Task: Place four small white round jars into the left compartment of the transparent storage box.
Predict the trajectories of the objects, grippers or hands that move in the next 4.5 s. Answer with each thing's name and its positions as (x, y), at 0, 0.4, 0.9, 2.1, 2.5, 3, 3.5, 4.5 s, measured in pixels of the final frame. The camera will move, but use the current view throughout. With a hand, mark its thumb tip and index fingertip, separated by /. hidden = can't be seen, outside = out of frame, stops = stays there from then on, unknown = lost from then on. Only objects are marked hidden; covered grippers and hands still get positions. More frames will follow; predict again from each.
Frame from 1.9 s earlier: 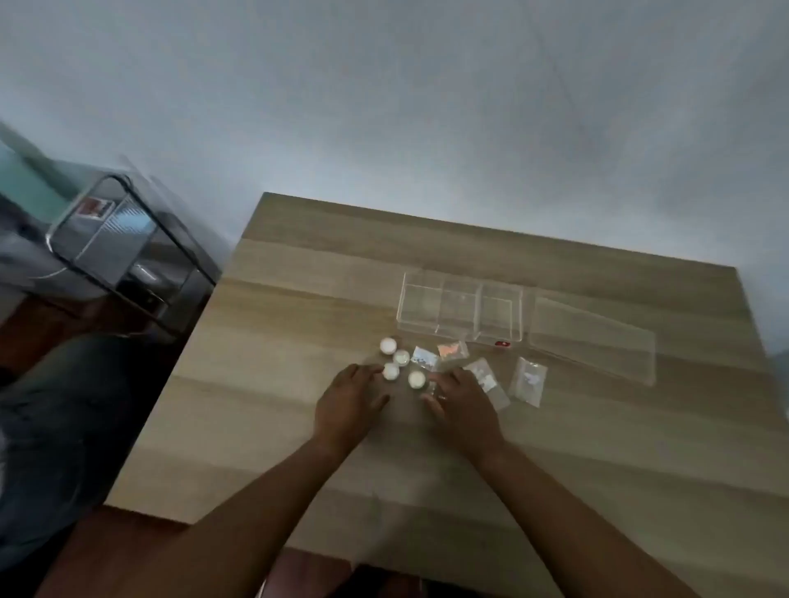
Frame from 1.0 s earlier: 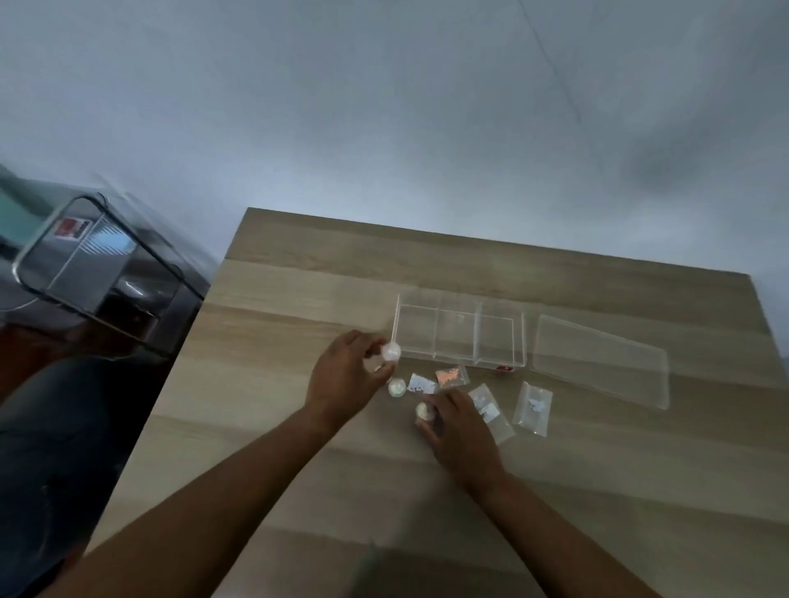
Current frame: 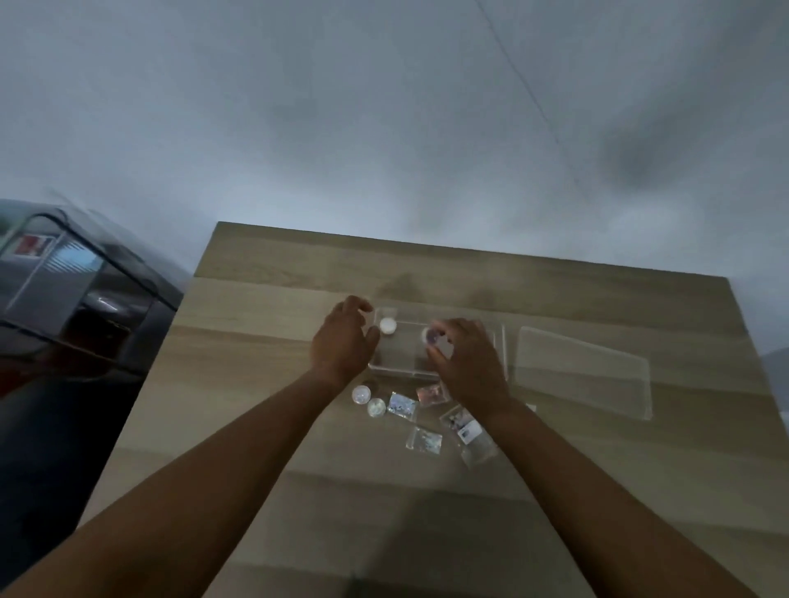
small white round jar: (432, 335) (396, 329) (401, 333) stops
small white round jar: (361, 395) (361, 395) (361, 395) (362, 355) (386, 351) stops
small white round jar: (376, 407) (376, 407) (376, 407) (386, 405) (429, 410) (436, 369) (405, 351) (406, 352)
left hand: (376, 328)/(370, 311) (365, 341)/(368, 331) (362, 343)/(363, 335) (368, 367)/(364, 344) (389, 350)/(393, 338) (386, 333)/(381, 315) (367, 359)/(370, 345) (390, 406)/(397, 392)
right hand: (431, 345)/(431, 334) (398, 328)/(400, 323) (399, 333)/(403, 325) (382, 413)/(392, 400) (423, 418)/(433, 406) (432, 382)/(442, 366) (404, 352)/(410, 342) (446, 400)/(448, 403)

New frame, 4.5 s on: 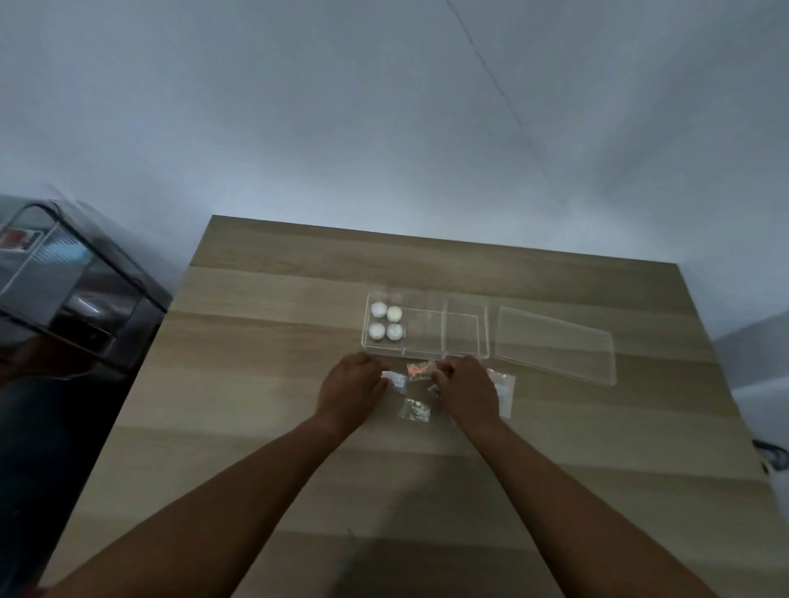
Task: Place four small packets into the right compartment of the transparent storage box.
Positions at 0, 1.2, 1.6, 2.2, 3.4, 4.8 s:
small silvery packet: (393, 380) (382, 392) (375, 387) (379, 384) (420, 336) (420, 336)
small orange packet: (420, 370) (417, 426) (416, 427) (416, 427) (466, 337) (429, 337)
small clear packet of shiny bits: (415, 411) (406, 412) (406, 414) (408, 415) (465, 346) hidden
left hand: (384, 377)/(389, 365) (372, 390)/(380, 387) (370, 387)/(378, 382) (381, 371)/(382, 373) (403, 306)/(407, 288) (418, 381)/(417, 381)
right hand: (435, 370)/(436, 375) (413, 412)/(406, 400) (412, 412)/(413, 405) (414, 410)/(415, 404) (471, 334)/(474, 326) (512, 375)/(511, 379)

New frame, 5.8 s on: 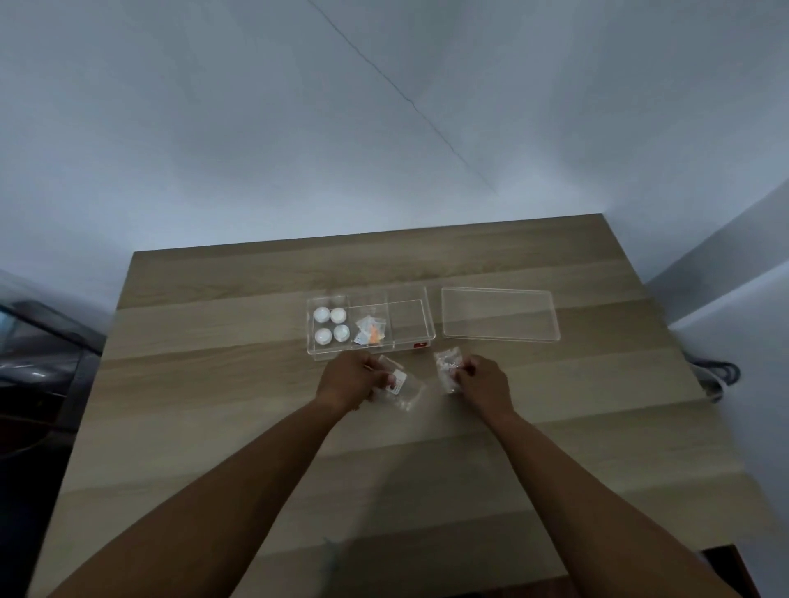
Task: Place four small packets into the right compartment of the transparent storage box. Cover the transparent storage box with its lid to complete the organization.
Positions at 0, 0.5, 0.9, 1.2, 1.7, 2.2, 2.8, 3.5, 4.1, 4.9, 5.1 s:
clear packet with white label: (397, 382) (407, 310) (411, 318) (413, 325) (409, 323) hidden hidden hidden hidden hidden hidden
clear packet with white contents: (449, 369) (457, 365) (475, 364) (472, 334) (418, 305) (403, 318) stops
transparent rectangular lid: (499, 314) (499, 314) (499, 314) (499, 314) (499, 314) (499, 314) (499, 314) (499, 314) (504, 292) (371, 315) (372, 314)
left hand: (390, 380)/(389, 376) (400, 289)/(405, 290) (406, 295)/(414, 298) (409, 301)/(411, 296) (331, 296)/(326, 274) (300, 324)/(304, 301) (397, 291)/(408, 279) (481, 333)/(452, 296) (446, 289)/(440, 265) (302, 328)/(301, 310) (302, 329)/(302, 310)
right hand: (453, 373)/(455, 379) (464, 370)/(461, 364) (483, 372)/(480, 366) (478, 341)/(479, 335) (429, 310)/(429, 310) (419, 312)/(413, 307) (507, 300)/(505, 300) (537, 334)/(560, 316) (547, 313)/(551, 316) (416, 321)/(435, 308) (418, 322)/(435, 308)

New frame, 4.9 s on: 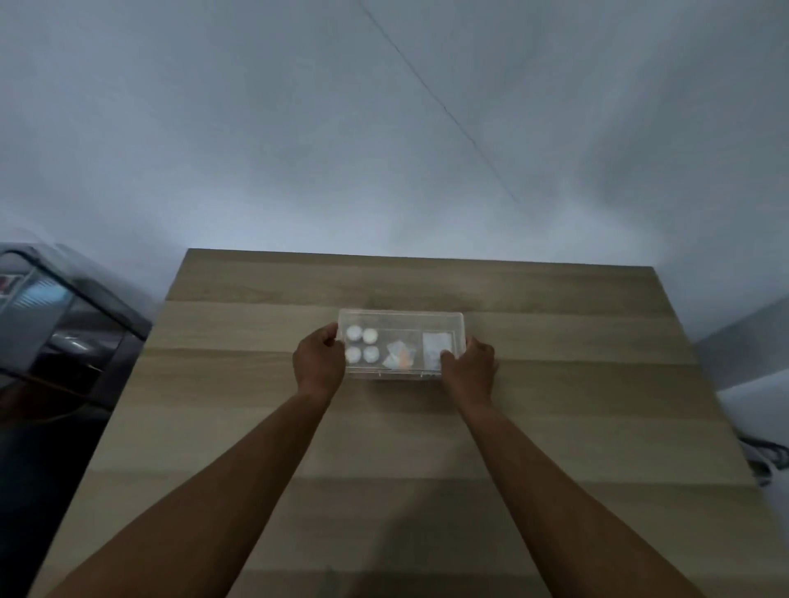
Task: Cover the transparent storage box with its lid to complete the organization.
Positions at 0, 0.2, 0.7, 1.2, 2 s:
transparent rectangular lid: (402, 340) (403, 339) (400, 344) (400, 343) (404, 322)
transparent compartment storage box: (402, 349) (402, 349) (402, 349) (400, 348) (404, 329)
left hand: (334, 344)/(335, 325) (333, 344)/(336, 325) (338, 354)/(337, 329) (345, 359)/(337, 343) (354, 348)/(343, 321)
right hand: (446, 353)/(467, 342) (448, 355)/(467, 342) (447, 357)/(465, 339) (448, 376)/(464, 349) (460, 375)/(467, 327)

